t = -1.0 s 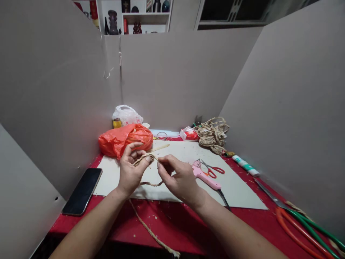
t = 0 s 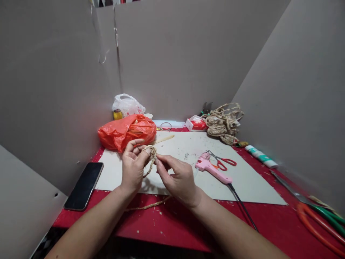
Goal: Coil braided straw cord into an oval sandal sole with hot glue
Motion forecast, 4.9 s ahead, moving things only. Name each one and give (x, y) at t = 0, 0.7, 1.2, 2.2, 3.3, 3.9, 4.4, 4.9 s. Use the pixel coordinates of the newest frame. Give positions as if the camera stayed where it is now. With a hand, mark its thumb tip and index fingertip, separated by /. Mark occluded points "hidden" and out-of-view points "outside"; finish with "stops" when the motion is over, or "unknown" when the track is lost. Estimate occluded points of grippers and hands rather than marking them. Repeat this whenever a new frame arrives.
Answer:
oval coil of braided straw cord: (150, 155) (150, 156) (151, 156) (159, 151) (158, 153) (160, 157) (162, 161) (161, 155)
left hand: (150, 149)/(142, 142) (150, 148)/(148, 148) (154, 152)/(155, 153) (159, 151)/(162, 147) (162, 155)/(160, 154) (164, 160)/(162, 151) (164, 170)/(164, 153) (163, 162)/(163, 149)
right hand: (158, 162)/(152, 158) (156, 161)/(153, 164) (157, 162)/(152, 163) (163, 155)/(160, 156) (159, 162)/(160, 153) (162, 166)/(161, 157) (164, 170)/(163, 160) (162, 165)/(163, 153)

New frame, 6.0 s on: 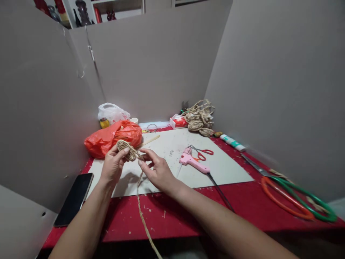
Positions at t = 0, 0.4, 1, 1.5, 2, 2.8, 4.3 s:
oval coil of braided straw cord: (128, 150) (124, 150) (127, 153) (135, 158) (142, 160) (137, 155) (136, 154)
pink hot glue gun: (191, 161) (189, 160) (207, 134) (161, 158) (168, 155) (166, 171) (165, 174)
left hand: (130, 149)/(128, 145) (127, 149)/(126, 146) (130, 150)/(128, 147) (137, 155)/(136, 153) (143, 157)/(144, 155) (137, 152)/(131, 146) (135, 151)/(129, 145)
right hand: (142, 161)/(140, 151) (189, 164)/(191, 158) (202, 145)/(197, 142) (150, 162)/(149, 162) (154, 161)/(157, 169) (156, 177)/(152, 174) (155, 179)/(152, 176)

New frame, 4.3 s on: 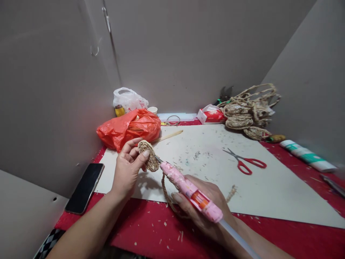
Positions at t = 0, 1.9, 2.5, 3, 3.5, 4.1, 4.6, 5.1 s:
oval coil of braided straw cord: (149, 155) (142, 150) (141, 150) (142, 151) (144, 152) (145, 154) (146, 154) (136, 149)
pink hot glue gun: (189, 190) (188, 194) (188, 194) (188, 195) (187, 195) (184, 196) (183, 197) (208, 164)
left hand: (149, 152)/(142, 141) (140, 147)/(134, 141) (138, 145)/(134, 141) (139, 147)/(137, 146) (139, 149)/(137, 147) (140, 150)/(139, 149) (142, 151)/(140, 150) (133, 146)/(131, 145)
right hand: (173, 193)/(168, 186) (173, 195)/(168, 189) (174, 196)/(166, 185) (174, 196)/(169, 191) (173, 194)/(171, 196) (171, 196)/(169, 195) (170, 197)/(177, 205) (187, 167)/(193, 174)

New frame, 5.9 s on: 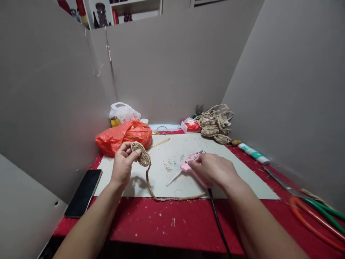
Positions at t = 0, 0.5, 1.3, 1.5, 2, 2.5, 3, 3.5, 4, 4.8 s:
oval coil of braided straw cord: (141, 154) (144, 155) (149, 156) (150, 157) (155, 159) (156, 162) (159, 161) (158, 162) (150, 160) (150, 159)
pink hot glue gun: (194, 165) (202, 172) stops
left hand: (140, 150)/(135, 147) (144, 151)/(138, 147) (149, 152)/(143, 148) (149, 152)/(144, 149) (153, 156)/(147, 154) (155, 158)/(149, 153) (162, 167)/(150, 142) (160, 167)/(148, 144) (154, 163)/(143, 146) (152, 159)/(143, 146)
right hand: (191, 160)/(199, 167) (181, 153)/(180, 155) (160, 160)/(158, 172) (161, 159)/(158, 169) (170, 163)/(164, 161) (162, 172)/(164, 166) (166, 174)/(166, 165) (164, 177)/(163, 168) (183, 153)/(183, 149) (180, 154)/(178, 173)

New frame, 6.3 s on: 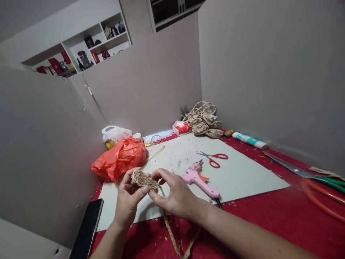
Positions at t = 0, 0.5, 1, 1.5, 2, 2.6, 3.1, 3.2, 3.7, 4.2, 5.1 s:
oval coil of braided straw cord: (145, 181) (147, 181) (147, 186) (145, 186) (144, 181) (148, 185) (144, 188) (144, 188) (142, 188) (143, 189) (145, 191)
left hand: (147, 187)/(139, 170) (115, 168)/(110, 166) (142, 179)/(141, 173) (150, 189)/(147, 180) (146, 183)/(141, 174) (150, 187)/(143, 184) (147, 183)/(143, 182) (146, 182)/(143, 182) (144, 181)/(141, 183) (144, 179)/(142, 181) (143, 181)/(142, 184)
right hand: (153, 191)/(152, 183) (156, 191)/(156, 184) (156, 193)/(151, 185) (156, 196)/(147, 181) (153, 185)/(149, 180) (155, 191)/(145, 180) (155, 190)/(148, 178) (155, 190)/(148, 178) (157, 190)/(149, 181) (154, 190)/(146, 181) (151, 194)/(145, 179)

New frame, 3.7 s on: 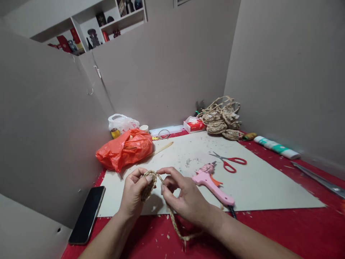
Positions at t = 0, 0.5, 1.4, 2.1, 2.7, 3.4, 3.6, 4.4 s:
oval coil of braided straw cord: (148, 183) (149, 185) (151, 186) (149, 186) (150, 191) (152, 183) (154, 178) (158, 174)
left hand: (151, 176)/(148, 178) (152, 174)/(148, 175) (149, 176)/(148, 179) (137, 166)/(147, 172) (145, 173)/(143, 179) (139, 164)/(139, 172) (142, 166)/(141, 170) (141, 176)/(137, 179)
right hand: (165, 187)/(156, 177) (162, 188)/(154, 176) (157, 190)/(152, 174) (156, 192)/(149, 169) (159, 195)/(147, 174) (159, 187)/(153, 166) (160, 183)/(155, 163) (162, 180)/(162, 161)

